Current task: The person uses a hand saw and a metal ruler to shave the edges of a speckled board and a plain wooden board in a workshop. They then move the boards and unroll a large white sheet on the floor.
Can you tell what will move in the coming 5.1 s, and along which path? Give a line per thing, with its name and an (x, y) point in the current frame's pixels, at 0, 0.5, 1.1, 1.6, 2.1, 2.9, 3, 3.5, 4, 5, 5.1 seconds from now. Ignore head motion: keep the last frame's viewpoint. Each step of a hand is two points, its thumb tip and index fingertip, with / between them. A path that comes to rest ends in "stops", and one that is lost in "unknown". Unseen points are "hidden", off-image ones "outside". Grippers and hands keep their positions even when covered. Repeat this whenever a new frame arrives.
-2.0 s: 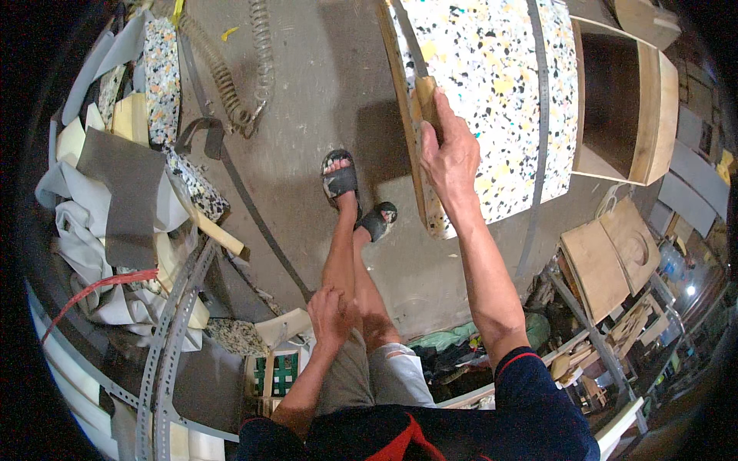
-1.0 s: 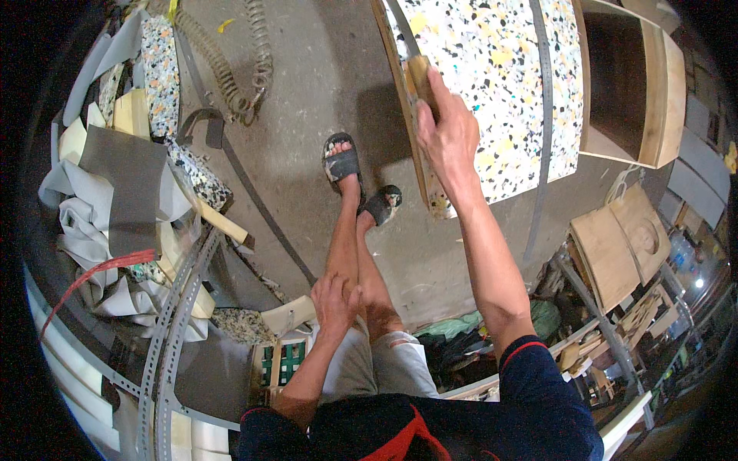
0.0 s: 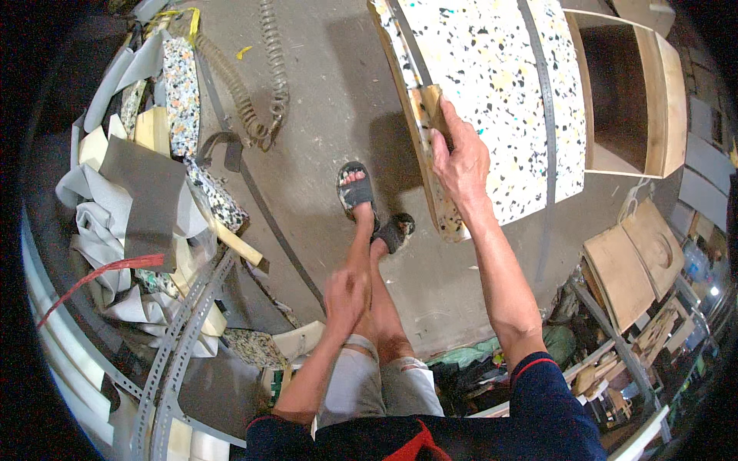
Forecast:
long saw knife with wooden handle: (420, 61) (407, 50) (415, 71) (424, 100) (429, 119) (425, 120) (431, 138) (433, 139) (437, 152) (439, 166) (431, 150)
thin speckled foam strip: hidden hidden hidden (383, 78) (410, 103) (413, 103) (412, 103) (413, 108) (412, 105) (425, 150) (424, 151)
left hand: (363, 275)/(355, 272) (374, 17)/(368, 23) (369, 22)/(364, 30) (375, 68)/(373, 70) (403, 97)/(402, 98) (406, 98)/(401, 97) (405, 98)/(401, 97) (406, 102)/(401, 102) (406, 96)/(401, 103) (416, 145)/(415, 144) (416, 145)/(414, 144)
right hand: (438, 136)/(445, 100) (427, 121)/(434, 86) (433, 139)/(440, 103) (438, 165)/(446, 131) (441, 183)/(449, 149) (437, 186)/(446, 154) (440, 202)/(449, 170) (443, 202)/(451, 169) (447, 212)/(454, 179) (448, 226)/(457, 197) (446, 218)/(454, 189)

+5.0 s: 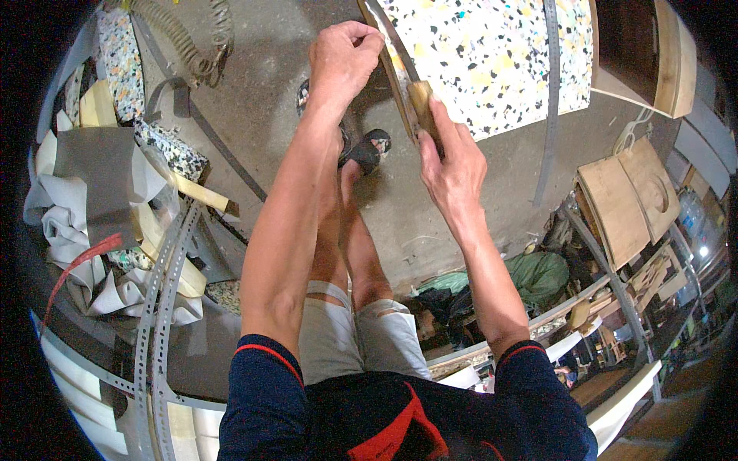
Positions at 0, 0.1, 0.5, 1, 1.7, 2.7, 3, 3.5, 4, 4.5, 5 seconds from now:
long saw knife with wooden handle: (407, 60) (395, 41) (410, 73) (414, 83) (421, 106) (426, 129) (420, 115) (420, 126) (425, 141) (426, 145) (429, 153)
thin speckled foam strip: (389, 44) (389, 46) (383, 37) (389, 59) (393, 64) (401, 93) (405, 100) (405, 110) (400, 114) (417, 144) (419, 143)
left hand: (376, 38)/(376, 39) (377, 38)/(375, 39) (381, 43)/(378, 45) (383, 59)/(381, 59) (389, 69)/(386, 71) (397, 96)/(394, 94) (402, 103)/(399, 99) (396, 106)/(393, 105) (383, 111)/(381, 108) (408, 146)/(403, 142) (414, 151)/(411, 151)
right hand: (426, 135)/(434, 97) (423, 125)/(429, 87) (430, 147)/(438, 110) (434, 158)/(442, 122) (438, 173)/(446, 141) (447, 193)/(452, 165) (442, 184)/(447, 154) (442, 195)/(448, 167) (447, 208)/(452, 181) (449, 212)/(453, 186) (451, 220)/(454, 195)

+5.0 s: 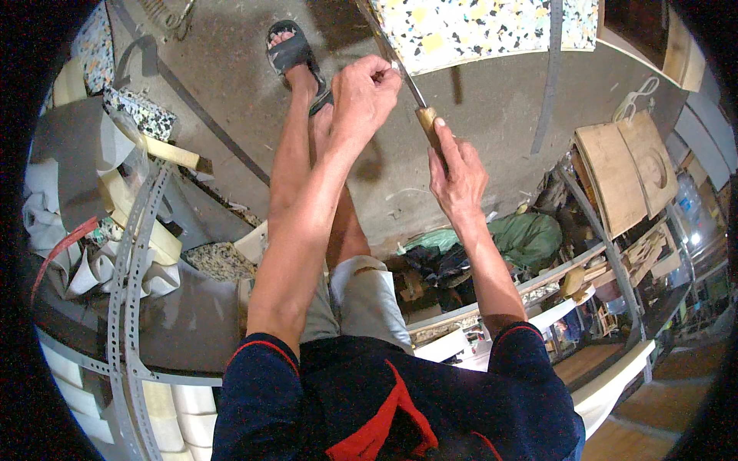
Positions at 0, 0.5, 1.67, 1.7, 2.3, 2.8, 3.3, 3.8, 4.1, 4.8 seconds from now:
long saw knife with wooden handle: (409, 81) (434, 98) outside outside outside outside outside (437, 16) outside outside
thin speckled foam strip: (397, 67) (322, 84) hidden hidden hidden hidden hidden hidden hidden hidden
left hand: (390, 75)/(387, 77) (319, 84)/(320, 82) unknown
right hand: (436, 159)/(440, 127) (469, 188)/(480, 159) outside outside outside outside (477, 54)/(493, 18) (464, 101)/(480, 65) (442, 95)/(458, 58) (531, 8)/(558, 2)

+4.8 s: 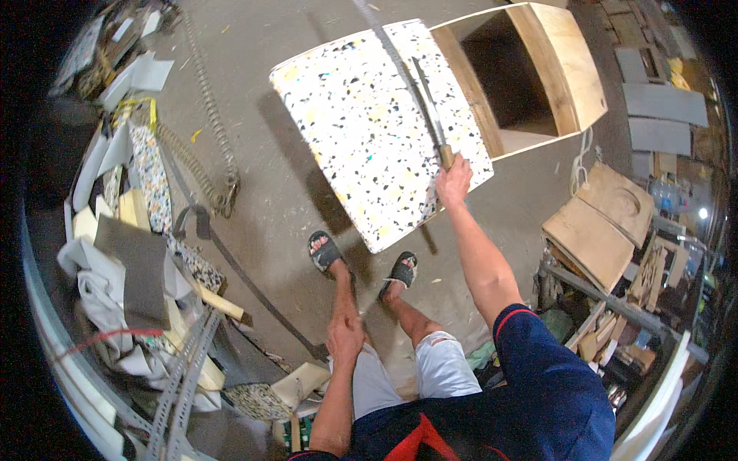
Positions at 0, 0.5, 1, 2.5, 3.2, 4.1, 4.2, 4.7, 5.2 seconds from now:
long saw knife with wooden handle: (435, 118) (463, 147) (491, 211) (403, 23) hidden hidden hidden hidden hidden
long metal ruler: (412, 86) (422, 123) (441, 136) outside hidden hidden hidden hidden hidden
left hand: (357, 321)/(345, 318) (308, 323)/(302, 321) (290, 375)/(286, 377) (107, 202)/(114, 209) (136, 35)/(137, 51) unknown
right hand: (442, 172)/(456, 157) (447, 189)/(453, 194) (472, 245)/(481, 250) (382, 65)/(410, 83) unknown

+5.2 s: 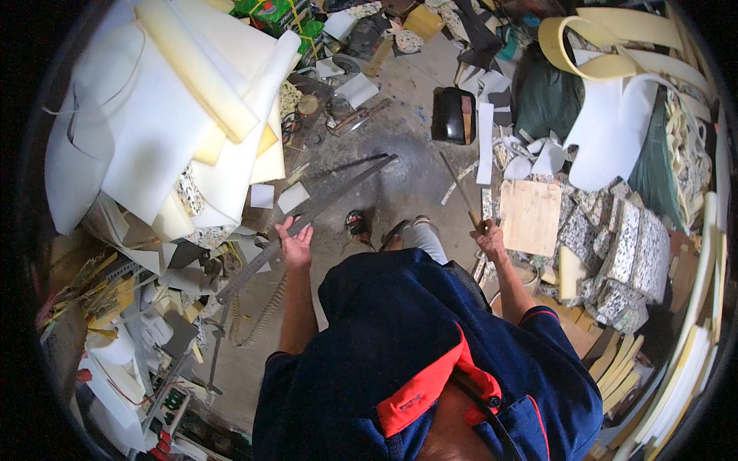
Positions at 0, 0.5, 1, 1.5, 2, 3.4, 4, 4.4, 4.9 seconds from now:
long saw knife with wooden handle: (464, 196) (487, 163) (441, 116) (355, 156) (296, 183) hidden hidden hidden hidden
long metal ruler: (307, 219) (349, 184) (364, 236) (386, 344) (407, 335) (431, 335) (385, 363) (383, 392) (451, 446)
left hand: (275, 225)/(290, 216) (332, 184)/(339, 176) (357, 230)/(359, 220) (373, 341)/(372, 330) (404, 343)/(400, 335) (441, 353)/(435, 339) (504, 377)/(490, 371) (492, 377)/(480, 372) (441, 448)/(437, 442)
right hand: (472, 234)/(482, 227) (507, 188)/(512, 185) (480, 134)/(484, 128) (398, 149)/(398, 138) (328, 178)/(324, 166) (327, 212)/(328, 206) (313, 376)/(323, 360) (296, 400)/(305, 399) outside

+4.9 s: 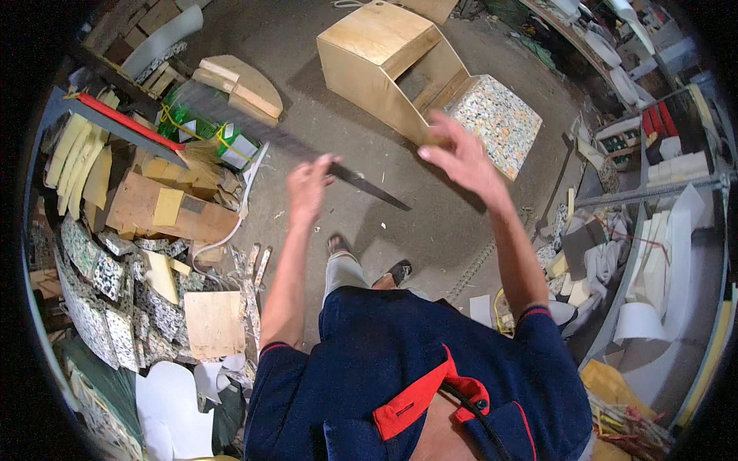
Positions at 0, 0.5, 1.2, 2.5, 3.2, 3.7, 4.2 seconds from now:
long metal ruler: (302, 150) (343, 57) (363, 29) (469, 109) (478, 121) (454, 143) (435, 153)
left hand: (324, 157)/(330, 163) (339, 116)/(326, 107) (266, 225)/(267, 232) (289, 159)/(287, 164) (372, 123)/(371, 119) (388, 107)/(391, 108) (384, 106)/(383, 108)
right hand: (427, 159)/(437, 119) (355, 23)/(364, 25) (368, 8)/(377, 15) (459, 103)/(458, 101) (499, 130)/(498, 137) (484, 160)/(478, 169) (460, 178)/(451, 185)

